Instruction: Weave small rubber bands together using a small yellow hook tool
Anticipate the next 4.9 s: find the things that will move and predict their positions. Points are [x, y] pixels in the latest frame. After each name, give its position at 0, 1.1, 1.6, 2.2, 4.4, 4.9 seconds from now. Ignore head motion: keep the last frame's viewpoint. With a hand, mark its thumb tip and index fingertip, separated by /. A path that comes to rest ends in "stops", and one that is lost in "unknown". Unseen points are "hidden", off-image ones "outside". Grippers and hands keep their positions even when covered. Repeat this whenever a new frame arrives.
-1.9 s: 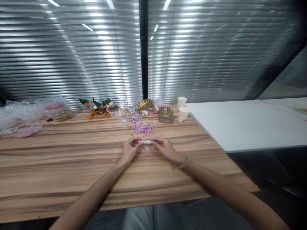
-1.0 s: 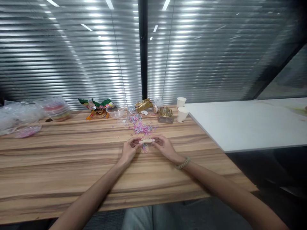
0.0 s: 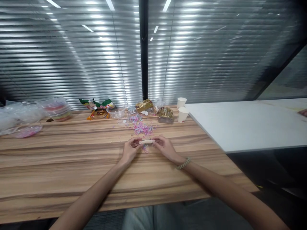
cream tool wrapped with rubber bands: [147, 141] [147, 142] [144, 142] [147, 139] hidden [14, 160]
small yellow hook tool: hidden [219, 117] [219, 117] [218, 118] [153, 145] [155, 146]
small yellow hook tool: hidden [208, 114] [208, 114] [208, 114] [154, 144] [156, 144]
left hand: [144, 145]/[142, 140] [143, 142]/[142, 140] [141, 140]/[140, 138] [141, 139]/[141, 136] [48, 144]/[49, 139] [129, 136]/[132, 134]
right hand: [152, 143]/[151, 140] [152, 143]/[151, 140] [163, 130]/[161, 129] [209, 120]/[215, 117] [158, 145]/[159, 144] [158, 144]/[159, 143]

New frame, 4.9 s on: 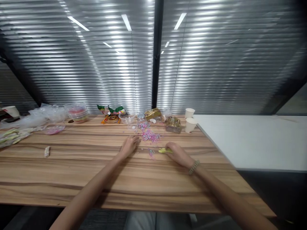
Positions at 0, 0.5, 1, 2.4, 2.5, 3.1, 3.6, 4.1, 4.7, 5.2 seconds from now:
left hand: [138, 141]/[141, 140] [146, 141]/[146, 143] [159, 152]/[158, 150] [158, 153]/[159, 150] [159, 153]/[160, 151] [157, 153]/[158, 151] [157, 154]/[159, 152] [155, 153]/[160, 150] [154, 155]/[157, 155] [157, 153]/[157, 157]
right hand: [166, 151]/[166, 151] [163, 152]/[164, 151] [159, 152]/[158, 152] [159, 152]/[159, 153] [159, 152]/[159, 153] [159, 152]/[160, 153] [160, 152]/[160, 151] [159, 153]/[158, 151] stops

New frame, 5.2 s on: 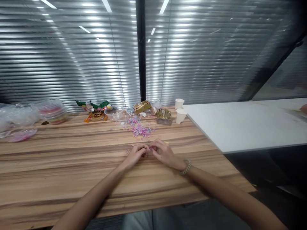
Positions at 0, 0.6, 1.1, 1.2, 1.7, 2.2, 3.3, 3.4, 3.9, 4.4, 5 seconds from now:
small pink rubber band: [148, 149] [149, 149] [150, 148] [150, 147] [149, 149] [151, 147] [145, 141] stops
left hand: [148, 150]/[149, 153] [148, 148]/[149, 149] [148, 147]/[148, 148] [148, 147]/[148, 148] [151, 150]/[149, 151] [152, 151]/[150, 150] [145, 143]/[146, 139] [144, 142]/[144, 139] stops
right hand: [152, 149]/[149, 150] [150, 150]/[149, 151] [152, 149]/[149, 148] [152, 148]/[150, 148] [152, 148]/[149, 149] [152, 145]/[151, 146] [157, 144]/[157, 143] [157, 145]/[157, 144] [157, 146]/[158, 145] [160, 139]/[159, 140] [157, 145]/[158, 144]

